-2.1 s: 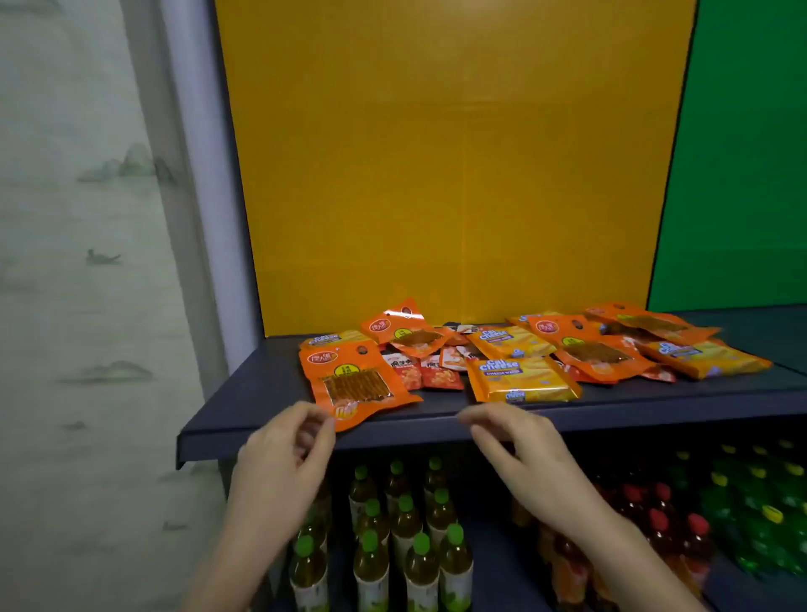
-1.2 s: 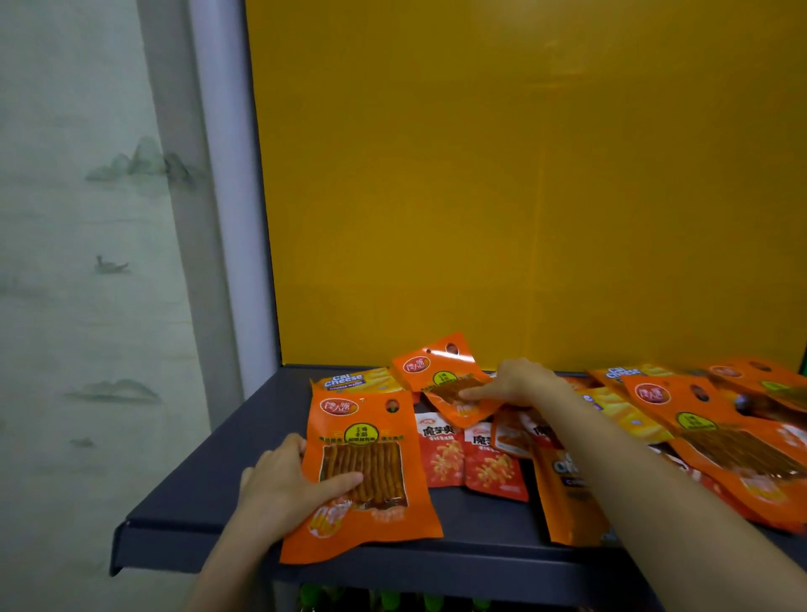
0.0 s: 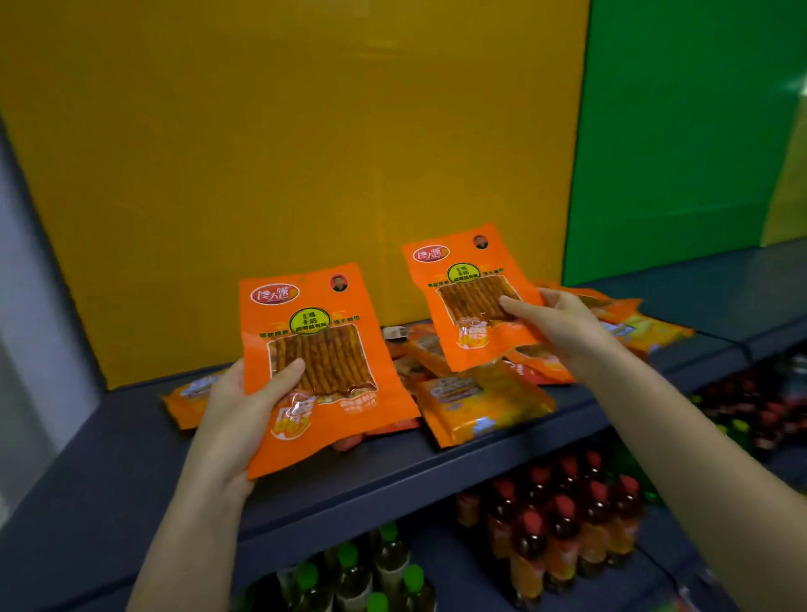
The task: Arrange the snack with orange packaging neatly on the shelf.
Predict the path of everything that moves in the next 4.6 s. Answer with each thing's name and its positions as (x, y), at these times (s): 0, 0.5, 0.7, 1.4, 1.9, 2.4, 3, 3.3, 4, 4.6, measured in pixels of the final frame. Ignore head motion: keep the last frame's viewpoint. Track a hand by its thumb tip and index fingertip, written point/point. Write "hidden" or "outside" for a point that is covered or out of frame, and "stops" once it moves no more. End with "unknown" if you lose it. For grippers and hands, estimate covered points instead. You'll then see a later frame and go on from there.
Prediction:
orange spicy-strip snack packet: (322, 363) (584, 359) (674, 370) (725, 306) (668, 286) (619, 295) (613, 302) (626, 284) stops
orange spicy-strip snack packet: (475, 298) outside outside outside outside (756, 281) (729, 292) (722, 304) stops
orange spicy-strip snack packet: (542, 361) (542, 361) (542, 361) (542, 361) (542, 361) (542, 361) (542, 361) (542, 361) (542, 361) (541, 341)
left hand: (303, 354)/(300, 342) (595, 349)/(590, 336) (703, 361)/(694, 345) (770, 307)/(750, 293) (708, 281)/(696, 276) (665, 292)/(641, 291) (658, 283)/(637, 285) (686, 279)/(671, 279) (624, 330)/(606, 334) (583, 343)/(510, 352)
right hand: (495, 299)/(497, 298) outside outside outside outside (767, 280)/(763, 277) (749, 287)/(736, 281) (745, 299)/(727, 289) (666, 289)/(648, 289) (601, 308)/(594, 295)

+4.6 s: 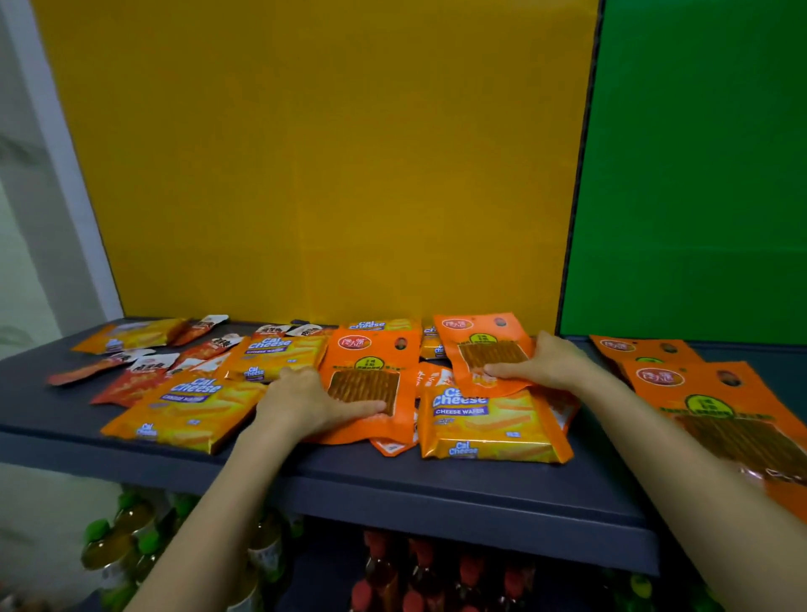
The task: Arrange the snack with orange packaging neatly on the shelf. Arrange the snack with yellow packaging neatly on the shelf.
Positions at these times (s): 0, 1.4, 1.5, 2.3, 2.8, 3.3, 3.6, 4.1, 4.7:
orange spicy-strip snack packet: (366, 382) (668, 330) (757, 361) outside outside outside stops
orange spicy-strip snack packet: (489, 355) outside outside outside outside outside hidden hidden hidden
left hand: (383, 401)/(314, 380) (677, 348)/(653, 309) (777, 377)/(743, 339) outside outside outside outside outside outside
right hand: (482, 368)/(529, 351) outside outside outside outside outside outside outside (458, 568)/(430, 512)

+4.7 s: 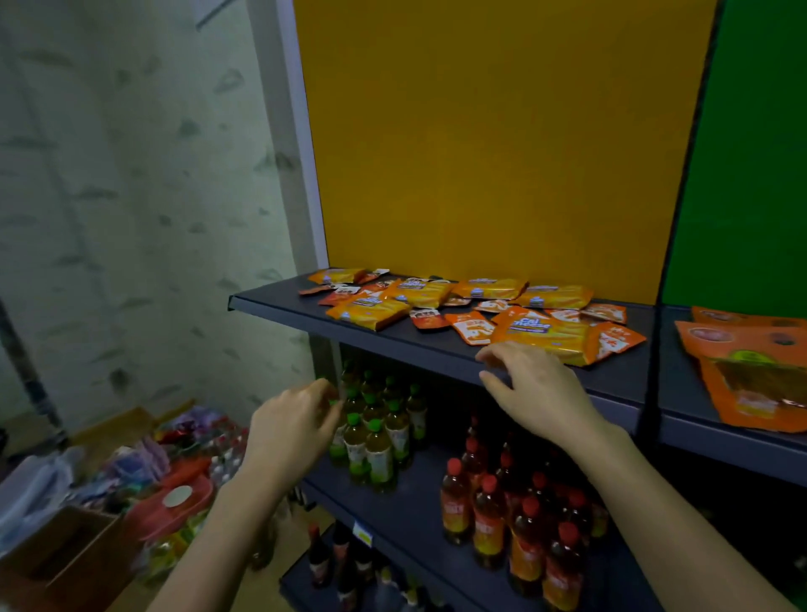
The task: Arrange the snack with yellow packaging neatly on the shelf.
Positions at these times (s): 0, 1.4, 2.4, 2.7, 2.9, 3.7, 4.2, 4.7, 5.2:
yellow Cal Cheese wafer pack: (369, 310) (357, 306) (364, 263) (451, 269) (551, 295) outside outside outside outside
yellow Cal Cheese wafer pack: (420, 291) (394, 283) (416, 257) (517, 284) (669, 336) hidden hidden hidden outside
left hand: (342, 390)/(334, 389) (354, 305)/(348, 300) (353, 259)/(356, 257) (432, 263)/(431, 258) (517, 282)/(528, 273) outside outside outside outside
right hand: (477, 363)/(472, 346) (399, 284)/(449, 281) (442, 260)/(467, 257) (558, 290)/(586, 289) (730, 348)/(787, 349) unknown

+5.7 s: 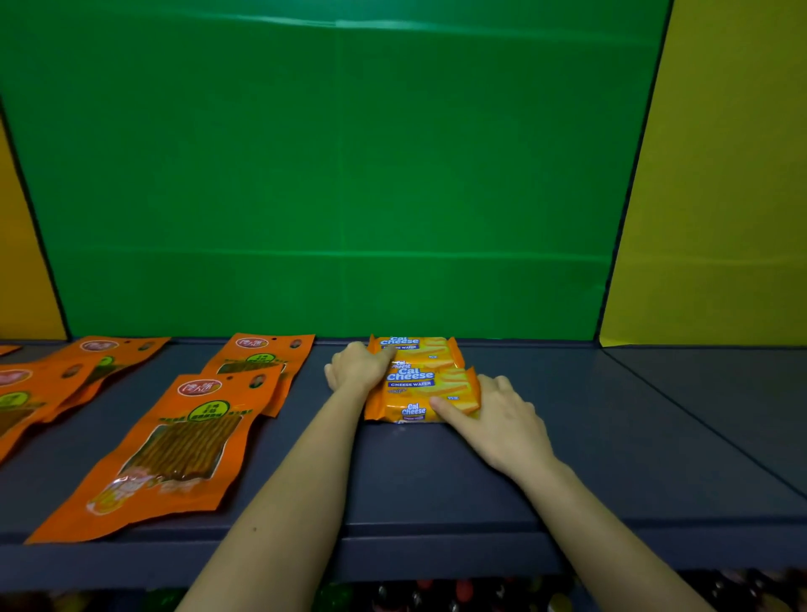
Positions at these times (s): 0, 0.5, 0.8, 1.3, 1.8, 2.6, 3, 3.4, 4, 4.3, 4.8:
left hand: (390, 343)/(367, 357) (298, 310)/(297, 306) outside unknown
right hand: (431, 394)/(468, 388) (428, 360)/(439, 338) (190, 405)/(200, 371) outside outside outside outside outside outside outside outside

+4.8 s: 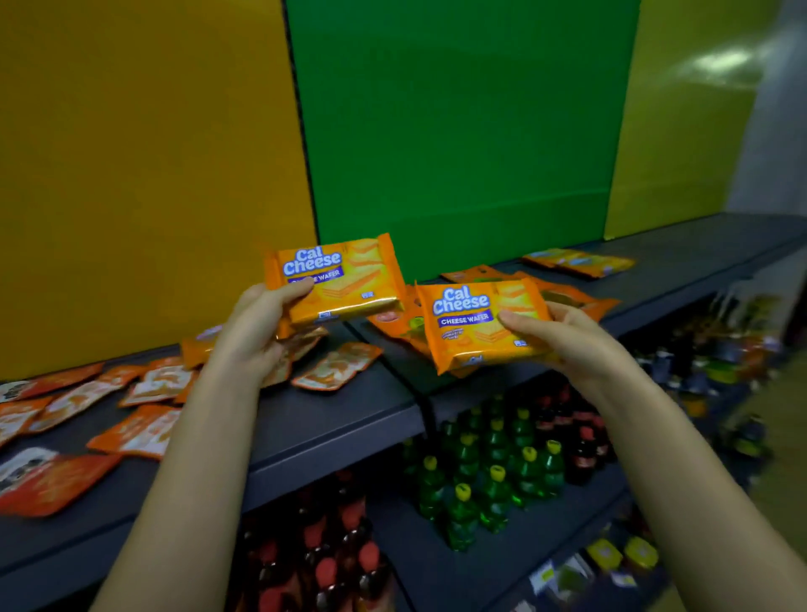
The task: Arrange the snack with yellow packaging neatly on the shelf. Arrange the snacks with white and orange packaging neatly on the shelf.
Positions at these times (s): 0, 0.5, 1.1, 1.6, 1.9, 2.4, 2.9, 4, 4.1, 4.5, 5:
yellow Cal Cheese wafer pack: (485, 323) (792, 363) outside (739, 258) (699, 244) (650, 244) (612, 241) (706, 218) hidden hidden hidden
yellow Cal Cheese wafer pack: (335, 281) (612, 318) (690, 283) (657, 270) (659, 275) (652, 278) (670, 269) (670, 269) (670, 269) hidden hidden
left hand: (313, 283)/(313, 279) (603, 313)/(604, 306) (693, 276)/(685, 272) (660, 265)/(645, 264) (650, 264)/(627, 268) (633, 268)/(612, 276) (632, 242)/(614, 248) (692, 297)/(663, 322) (713, 333)/(685, 367) outside outside
right hand: (498, 318)/(496, 311) outside/(806, 354) outside (757, 248)/(749, 250) (711, 235)/(703, 235) (649, 239)/(643, 241) (612, 233)/(614, 239) (656, 262)/(637, 257) (661, 282)/(640, 277) (657, 409)/(616, 397) (492, 460)/(458, 447)

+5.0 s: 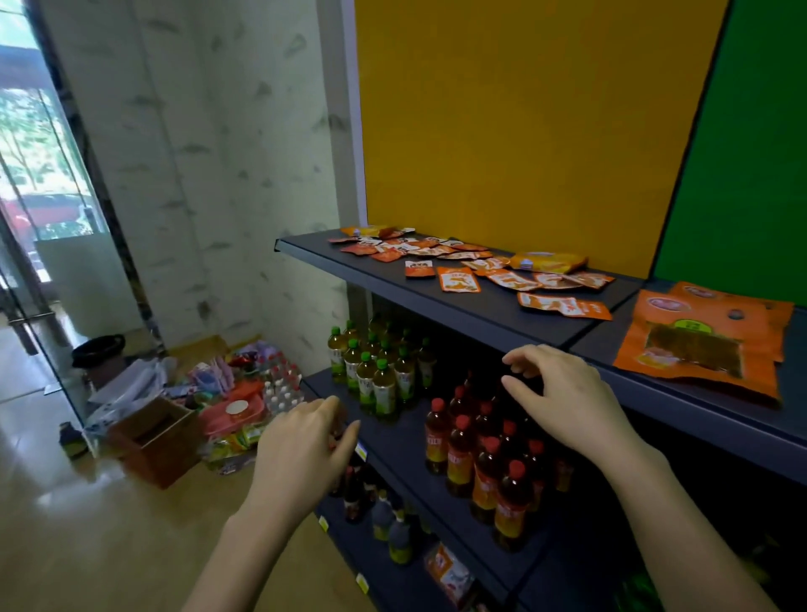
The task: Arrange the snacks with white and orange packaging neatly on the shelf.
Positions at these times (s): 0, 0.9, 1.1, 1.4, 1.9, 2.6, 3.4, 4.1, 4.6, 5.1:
yellow Cal Cheese wafer pack: (547, 261) (544, 262) (551, 266) (550, 261) (490, 213) (456, 234) (492, 220) outside hidden hidden
yellow Cal Cheese wafer pack: (367, 231) (367, 231) (367, 231) (367, 231) (375, 232) (382, 235) (415, 196) (623, 313) outside hidden
left hand: (359, 422)/(338, 437) (385, 247)/(380, 250) (384, 236)/(382, 238) (377, 228)/(376, 230) (360, 214)/(348, 220) (370, 223)/(360, 228) (386, 186)/(387, 187) (561, 285)/(571, 275) outside unknown
right hand: (499, 371)/(498, 353) (523, 244)/(571, 242) (513, 250)/(578, 255) (515, 250)/(564, 248) (463, 204)/(491, 199) (431, 221)/(453, 212) (461, 208)/(485, 204) outside unknown

